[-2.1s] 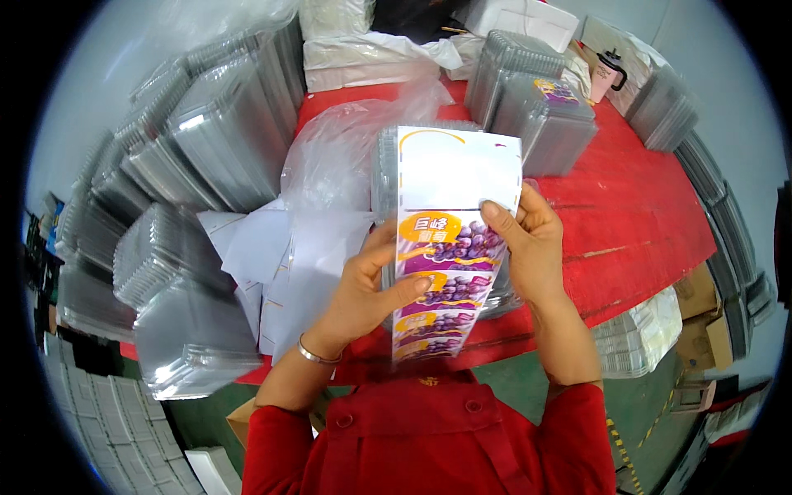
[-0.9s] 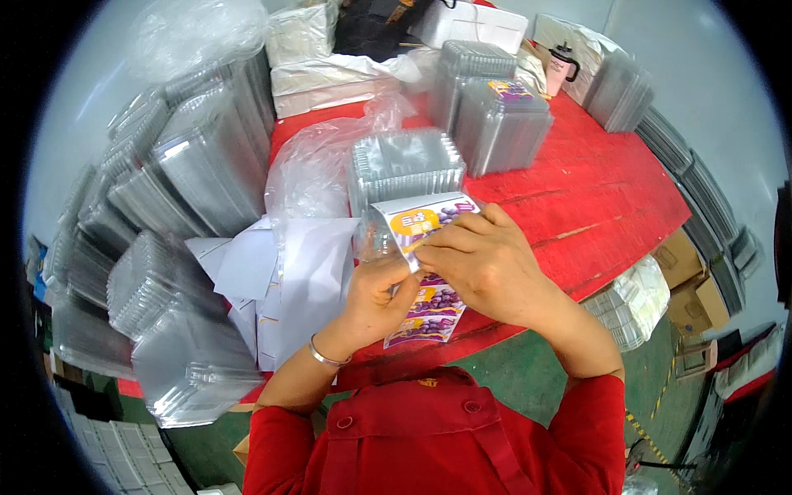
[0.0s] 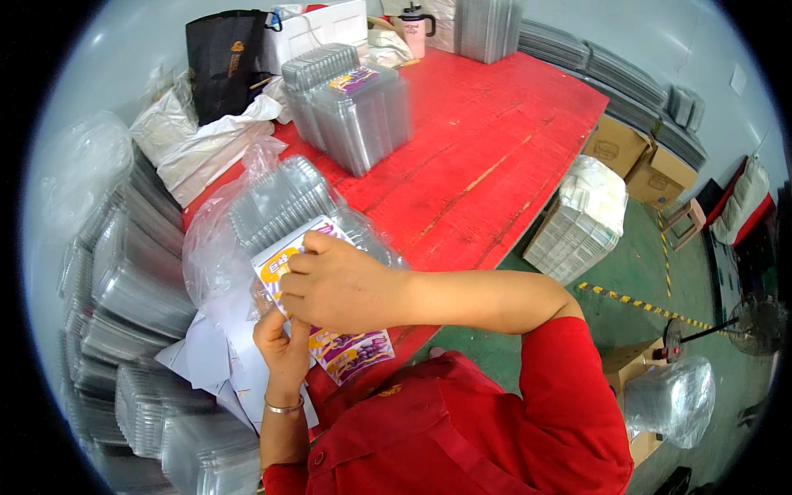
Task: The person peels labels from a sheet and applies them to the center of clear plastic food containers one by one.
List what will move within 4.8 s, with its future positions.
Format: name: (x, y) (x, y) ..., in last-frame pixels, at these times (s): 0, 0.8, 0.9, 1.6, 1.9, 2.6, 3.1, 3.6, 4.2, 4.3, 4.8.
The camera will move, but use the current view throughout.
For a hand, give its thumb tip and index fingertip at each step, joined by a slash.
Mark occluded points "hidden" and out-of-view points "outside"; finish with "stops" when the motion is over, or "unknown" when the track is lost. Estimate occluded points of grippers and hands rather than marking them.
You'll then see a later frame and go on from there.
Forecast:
white label backing sheet: (322, 301) (314, 293) (312, 290) (312, 254) (289, 261) (186, 303) (187, 299) (189, 298) (196, 304) stops
purple and yellow grape label: (292, 261) (293, 257) (283, 254) (330, 146) (489, 116) (333, 273) (327, 270) stops
purple and yellow grape label: hidden (321, 295) (326, 292) (341, 284) (320, 305) hidden hidden hidden hidden hidden hidden
purple and yellow grape label: (339, 338) (336, 326) (342, 324) (347, 317) (318, 327) hidden hidden hidden hidden hidden hidden
purple and yellow grape label: (358, 356) (341, 353) (350, 355) (354, 341) (329, 356) hidden hidden hidden hidden hidden hidden
left hand: (302, 310)/(304, 305) (312, 303)/(313, 284) (311, 301)/(311, 283) (309, 302)/(310, 286) (278, 300)/(275, 276) (185, 292)/(199, 290) (191, 295)/(204, 292) (196, 292)/(207, 292) (194, 295)/(212, 295) (194, 296)/(212, 295) (196, 300)/(207, 298)
right hand: (305, 311)/(309, 304) (306, 285)/(302, 277) (303, 276)/(303, 268) (361, 101)/(349, 101) (564, 120)/(523, 95) (339, 306)/(334, 290) (332, 302)/(327, 287) (333, 304)/(328, 289) (335, 322)/(326, 287) (339, 311)/(332, 275) (357, 321)/(334, 281)

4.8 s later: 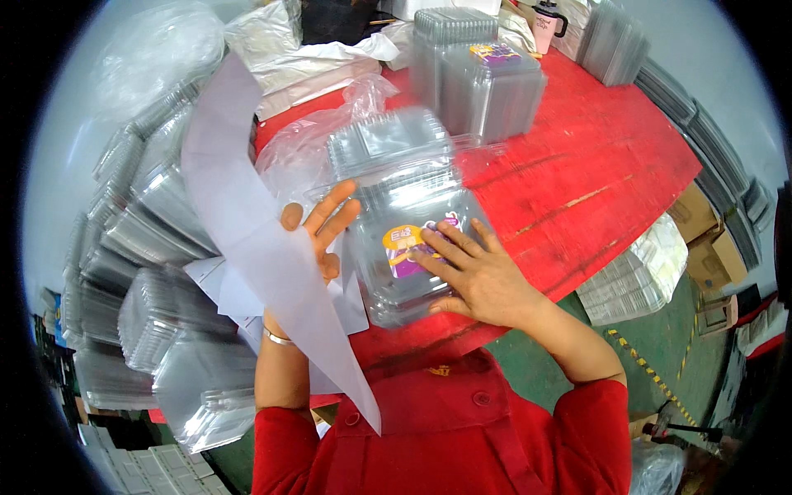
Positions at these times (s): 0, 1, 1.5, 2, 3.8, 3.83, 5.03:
white label backing sheet: (266, 241) (262, 262) (258, 257) (345, 268) (425, 230) (422, 234) (260, 267)
purple and yellow grape label: (422, 244) (417, 223) hidden hidden hidden hidden hidden
purple and yellow grape label: hidden hidden hidden hidden (429, 212) (423, 212) (573, 231)
clear plastic clamshell container: (403, 196) (407, 200) (410, 175) (417, 175) (378, 172) (378, 172) (394, 174)
left hand: (270, 231)/(284, 231) (266, 234)/(282, 239) (255, 259)/(277, 241) (290, 220)/(330, 205) (421, 278)/(425, 267) (420, 278)/(425, 266) (273, 232)/(277, 286)
right hand: (437, 301)/(428, 253) (492, 250)/(498, 218) (478, 194)/(485, 177) (460, 164)/(473, 158) (439, 268)/(434, 253) (439, 262)/(435, 246) (600, 293)/(592, 274)

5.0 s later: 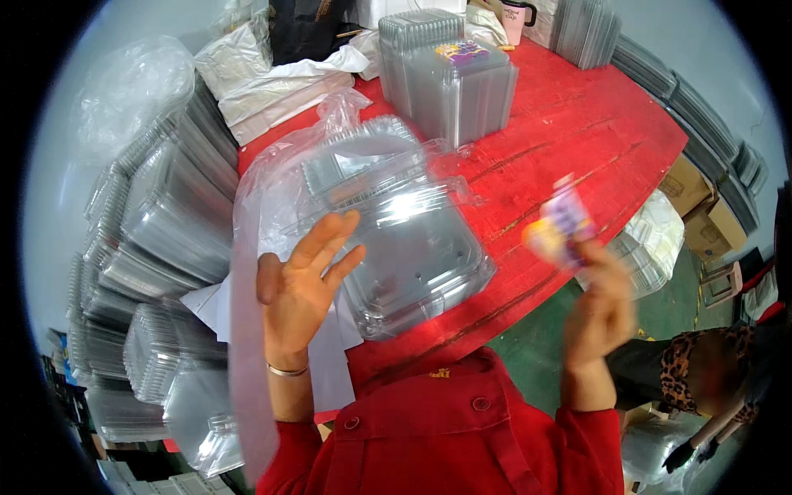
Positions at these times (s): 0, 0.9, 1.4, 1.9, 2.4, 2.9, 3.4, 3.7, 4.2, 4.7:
white label backing sheet: (247, 291) (263, 226) (266, 226) (267, 223) (270, 230) (260, 296) (354, 326) (386, 293) (390, 256) (398, 247)
purple and yellow grape label: (558, 226) (417, 245) (414, 247) (412, 248) (411, 248) (406, 235) (401, 225) hidden hidden hidden
purple and yellow grape label: hidden hidden hidden hidden hidden hidden (373, 347) (407, 316) (394, 266) (402, 267)
purple and yellow grape label: hidden hidden hidden hidden hidden hidden (419, 412) (450, 356) (413, 329) (410, 347)
clear plastic clamshell container: (398, 229) (398, 229) (398, 229) (398, 229) (398, 229) (398, 224) (396, 215) (409, 207) hidden hidden
left hand: (257, 256)/(265, 308) (265, 249)/(274, 299) (262, 259)/(275, 301) (264, 258)/(278, 298) (266, 257)/(284, 303) (262, 329)/(284, 364) (328, 348)/(345, 315) (380, 335)/(390, 316) (394, 335)/(398, 314) (396, 331)/(403, 310)
right hand: (591, 289)/(582, 269) (403, 282)/(415, 265) (399, 281)/(409, 265) (398, 287)/(408, 267) (399, 308)/(403, 258) (445, 278)/(436, 255) (445, 257)/(449, 234) (445, 282)/(428, 201) (436, 222)/(442, 176) (399, 330)/(382, 305)

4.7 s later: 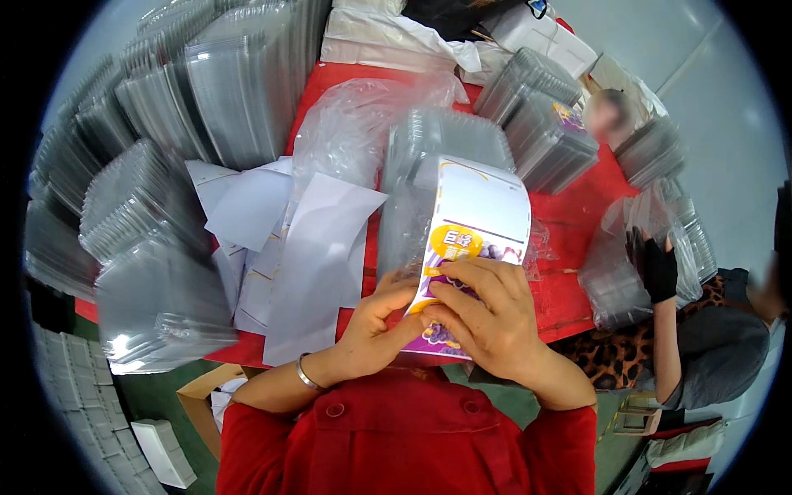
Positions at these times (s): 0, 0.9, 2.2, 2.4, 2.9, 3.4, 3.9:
white label backing sheet: (476, 241) (474, 237) (441, 222) (438, 221) (430, 209) (432, 211) (432, 251)
purple and yellow grape label: (470, 260) (468, 261) (446, 261) (440, 260) (430, 254) (431, 253) (523, 227)
purple and yellow grape label: (439, 334) (432, 319) hidden hidden hidden hidden (438, 324)
left hand: (426, 314)/(443, 298) (428, 319)/(442, 303) (426, 314)/(440, 300) (421, 311)/(434, 302) (409, 304)/(417, 298) (404, 297)/(413, 287) (409, 296)/(420, 293)
right hand: (438, 315)/(443, 284) (429, 329)/(439, 271) (438, 315)/(440, 285) (447, 313)/(436, 286) (431, 305)/(426, 290) (435, 297)/(438, 283) (573, 208)/(555, 214)

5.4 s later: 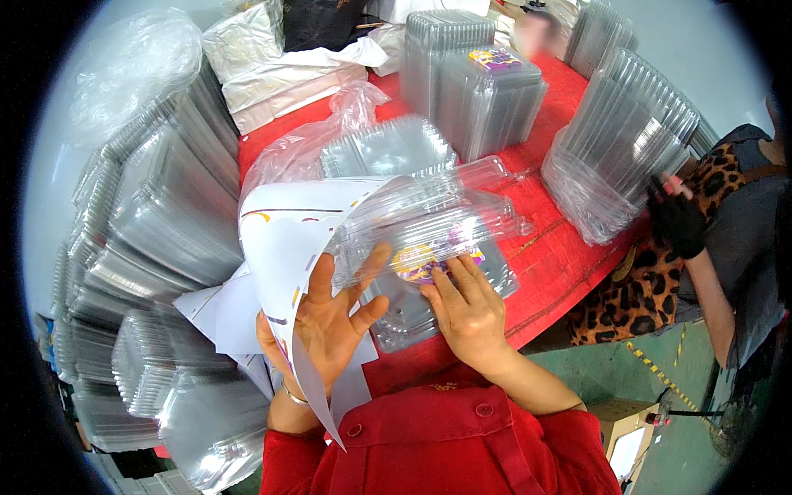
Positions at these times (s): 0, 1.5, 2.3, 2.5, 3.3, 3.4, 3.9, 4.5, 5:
white label backing sheet: (291, 260) (289, 271) (273, 322) (273, 311) (373, 331) (382, 313) (396, 298) (407, 280) (393, 275)
purple and yellow grape label: (438, 261) (424, 270) (425, 305) (419, 296) hidden hidden hidden hidden hidden
purple and yellow grape label: hidden hidden hidden hidden (420, 419) (422, 392) (427, 351) (435, 338) (419, 326)
clear plastic clamshell container: (408, 192) (409, 200) (422, 229) (418, 229) (436, 230) (436, 230) hidden hidden hidden
clear plastic clamshell container: (421, 220) (421, 237) (410, 246) (407, 245) hidden hidden hidden hidden hidden
clear plastic clamshell container: (431, 247) (431, 247) (421, 288) (418, 284) (459, 272) (473, 267) hidden hidden hidden
left hand: (245, 312)/(293, 248) (265, 317)/(278, 304) (256, 370)/(262, 394) (250, 370)/(256, 392) (360, 421)/(368, 406) (379, 400)/(392, 390) (399, 407)/(396, 387) (398, 397)/(404, 385) (403, 392)/(413, 378)
right hand: (427, 291)/(441, 273) (456, 308)/(454, 269) (487, 336)/(488, 292) (486, 330)/(488, 294) (477, 313)/(504, 284) (483, 311)/(510, 283) (463, 336)/(484, 257) (473, 325)/(487, 268) (426, 390)/(413, 377)

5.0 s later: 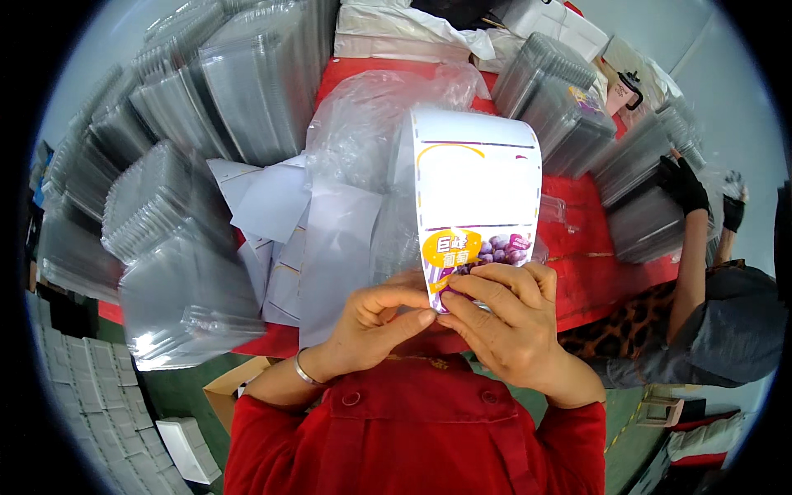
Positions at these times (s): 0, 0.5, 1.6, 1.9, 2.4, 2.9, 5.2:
white label backing sheet: (476, 204) (484, 206) (459, 211) (455, 221) (459, 219) (451, 182) hidden
purple and yellow grape label: (476, 257) (481, 263) (462, 272) (521, 272) (625, 329) (535, 349) (465, 252)
left hand: (429, 319)/(447, 307) (438, 317)/(445, 310) (434, 314)/(444, 303) (432, 312)/(440, 305) (416, 306)/(430, 291) (398, 240)/(412, 257) unknown
right hand: (454, 323)/(457, 300) (461, 315)/(463, 301) (477, 305)/(479, 295) (577, 283)/(567, 271) (688, 354)/(674, 335) (527, 398)/(537, 380) (443, 289)/(458, 263)

